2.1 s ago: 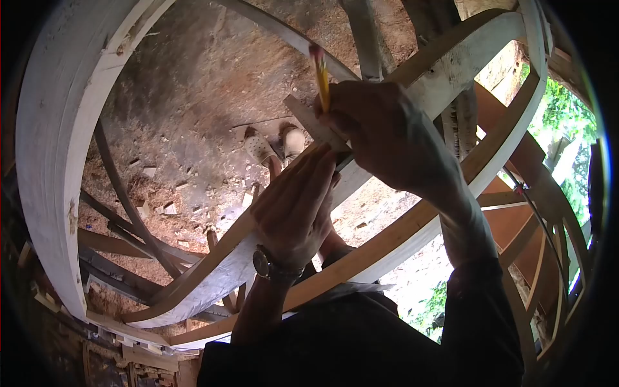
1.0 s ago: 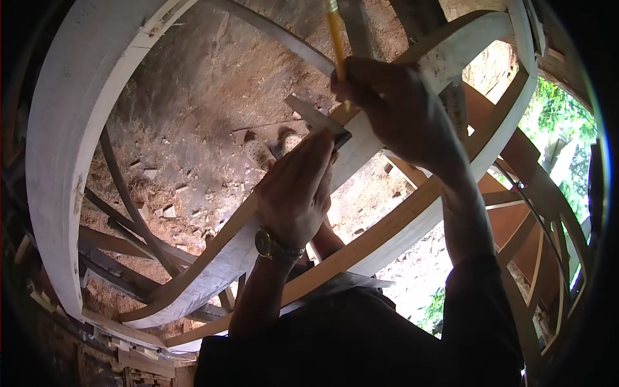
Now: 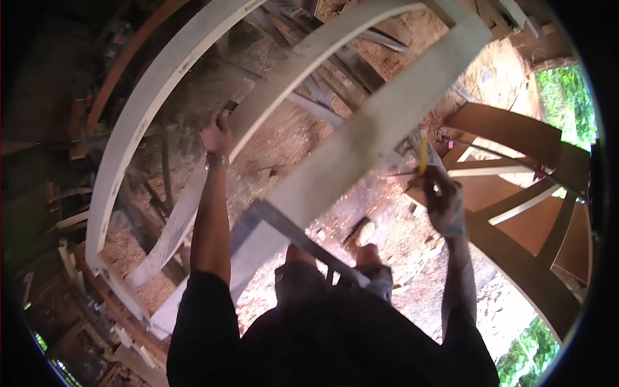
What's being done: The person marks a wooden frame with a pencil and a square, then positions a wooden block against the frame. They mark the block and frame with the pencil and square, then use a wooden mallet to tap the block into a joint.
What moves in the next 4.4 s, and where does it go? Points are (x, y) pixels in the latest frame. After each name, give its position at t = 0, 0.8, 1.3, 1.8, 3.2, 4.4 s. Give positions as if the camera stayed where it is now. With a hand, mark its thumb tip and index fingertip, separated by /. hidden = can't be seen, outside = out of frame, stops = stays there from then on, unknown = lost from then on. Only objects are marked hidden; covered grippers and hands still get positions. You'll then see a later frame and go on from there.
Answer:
yellow pencil: (423, 157) (517, 262) (524, 173) (412, 44) (283, 23) (282, 30)
small try square with dark handle: (233, 103) (205, 299) (253, 215) (227, 66) (279, 53) (280, 53)
left hand: (223, 114)/(221, 111) (217, 304)/(199, 302) (253, 246)/(244, 244) (224, 81)/(218, 76) (282, 59)/(277, 54) (283, 57)/(278, 55)
right hand: (425, 178)/(421, 172) (512, 277)/(510, 271) (526, 187)/(522, 185) (423, 43)/(417, 42) (278, 34)/(278, 39) (281, 40)/(283, 43)

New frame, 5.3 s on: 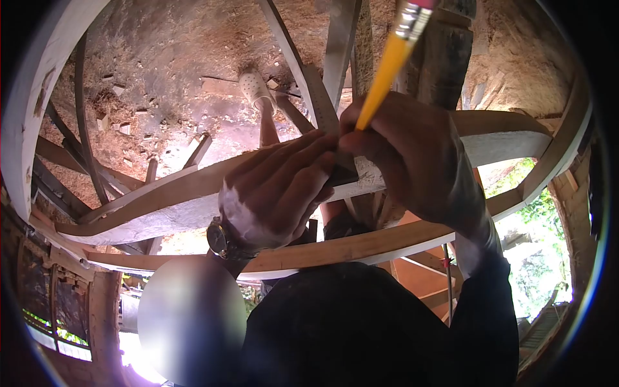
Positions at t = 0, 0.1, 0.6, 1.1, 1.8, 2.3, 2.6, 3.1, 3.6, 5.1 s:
yellow pencil: (382, 82) (394, 87) (386, 74) (382, 105) (476, 77) (526, 126) (536, 140) (532, 134) (506, 110) (494, 94)
small try square with dark handle: (327, 126) (326, 128) (326, 127) (320, 123) (332, 132) (387, 129) (434, 190) (436, 144) (418, 114) (418, 113)
left hand: (330, 180)/(322, 157) (330, 180)/(322, 157) (329, 180)/(322, 159) (329, 180)/(320, 163) (329, 177)/(324, 161) (384, 179)/(390, 168) (425, 257)/(422, 247) (427, 198)/(437, 187) (410, 166)/(410, 155) (407, 173)/(418, 138)
right hand: (354, 135)/(355, 126) (367, 144)/(364, 141) (353, 129)/(354, 119) (356, 130)/(353, 125) (435, 92)/(407, 98) (493, 123)/(472, 115) (511, 134)/(490, 125) (504, 127)/(485, 118) (477, 116)/(460, 117) (467, 113)/(454, 112)

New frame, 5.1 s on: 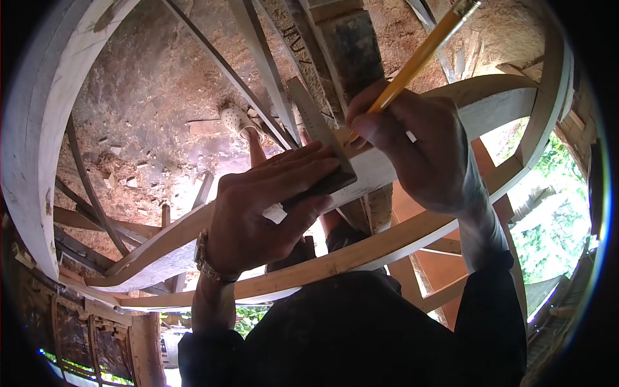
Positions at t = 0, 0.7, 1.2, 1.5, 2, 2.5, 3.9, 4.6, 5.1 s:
yellow pencil: (404, 75) (372, 82) (362, 78) (349, 84) (348, 87) (350, 75) (465, 316) (486, 282) (534, 232)
small try square with dark handle: (322, 135) (321, 130) (318, 132) (316, 131) (314, 134) (329, 150) (325, 382) outside (446, 358)
left hand: (325, 200)/(328, 161) (325, 198)/(330, 162) (322, 198)/(332, 163) (322, 198)/(332, 165) (321, 198)/(336, 165) (323, 197)/(336, 163) outside outside (441, 366)/(436, 367)
right hand: (367, 118)/(359, 120) (349, 140)/(352, 131) (344, 131)/(352, 124) (343, 136)/(345, 129) (333, 127)/(346, 127) (354, 139)/(360, 136) (453, 319)/(453, 317) (475, 287)/(475, 285) (527, 237)/(524, 233)

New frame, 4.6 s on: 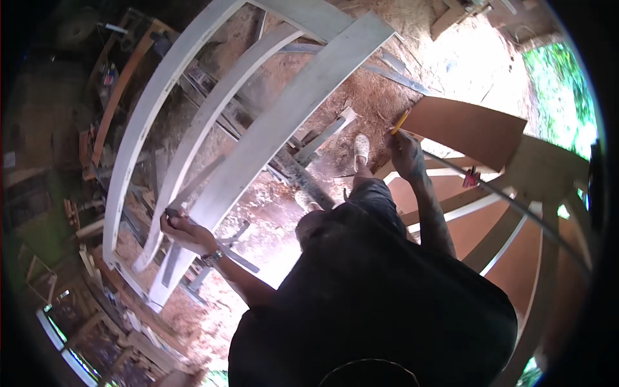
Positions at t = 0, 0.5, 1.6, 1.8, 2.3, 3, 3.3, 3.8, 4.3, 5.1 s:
yellow pencil: (399, 122) (422, 45) (318, 9) (282, 0) (251, 16) (245, 30) (243, 32) (243, 32) (245, 33) (248, 41)
small try square with dark handle: (186, 193) (226, 131) (186, 48) (202, 36) (240, 49) stops
left hand: (171, 219)/(163, 212) (224, 142)/(217, 141) (182, 52)/(182, 49) (197, 41)/(197, 41) (238, 57)/(236, 52) stops
right hand: (388, 139)/(390, 139) (414, 55)/(414, 59) (309, 18)/(312, 22) (274, 13)/(274, 15) (246, 28)/(246, 29) (242, 41)/(244, 42) (241, 43)/(242, 42) (241, 42)/(243, 42) (242, 44)/(243, 44) (245, 46)/(246, 46)

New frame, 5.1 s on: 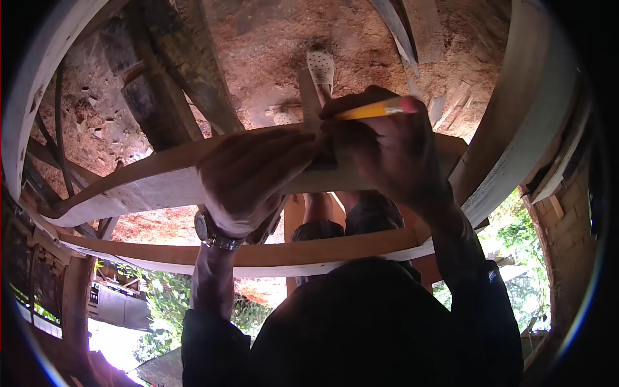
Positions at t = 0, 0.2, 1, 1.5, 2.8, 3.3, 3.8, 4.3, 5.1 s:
yellow pencil: (366, 111) (392, 98) (417, 72) (345, 79) (275, 81) (279, 71) (272, 80) (272, 68) (458, 38)
small try square with dark handle: (313, 118) (315, 119) (273, 125) (237, 137) (232, 138) stops
left hand: (303, 162)/(309, 147) (304, 162)/(310, 148) (254, 158)/(260, 149) (206, 170)/(220, 153) (208, 167)/(219, 154) (211, 167)/(220, 155) (210, 165)/(219, 155) stops
right hand: (339, 123)/(342, 122) (346, 125)/(344, 121) (365, 98)/(354, 90) (288, 131)/(280, 121) (243, 144)/(244, 135) (249, 133)/(251, 123) (251, 128)/(248, 121) (241, 126)/(243, 126) (409, 40)/(384, 32)

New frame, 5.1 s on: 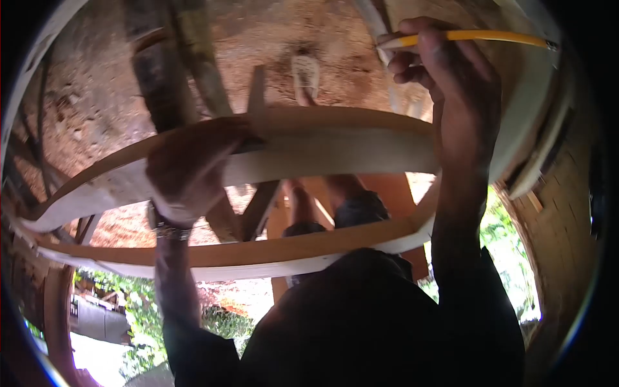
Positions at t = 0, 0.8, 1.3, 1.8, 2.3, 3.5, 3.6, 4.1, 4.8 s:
yellow pencil: (466, 36) (492, 267) (540, 180) hidden hidden (428, 310) (427, 313) (385, 322) (299, 341)
small try square with dark handle: (255, 111) hidden hidden (229, 7) (187, 351) (235, 341) (229, 346) (201, 344) (166, 332)
left hand: (229, 134)/(243, 127) (247, 152)/(230, 137) (209, 145)/(218, 131) (221, 67)/(213, 52) (189, 347)/(177, 339) (255, 338)/(237, 339) (250, 341)/(233, 344) (229, 342)/(213, 344) (198, 332)/(182, 333)
right hand: (435, 33)/(408, 27) (473, 244)/(476, 229) (488, 167)/(493, 154) (411, 240)/(413, 228) (416, 294)/(420, 280) (426, 313)/(417, 301) (428, 318)/(418, 302) (382, 333)/(369, 306) (279, 351)/(277, 328)

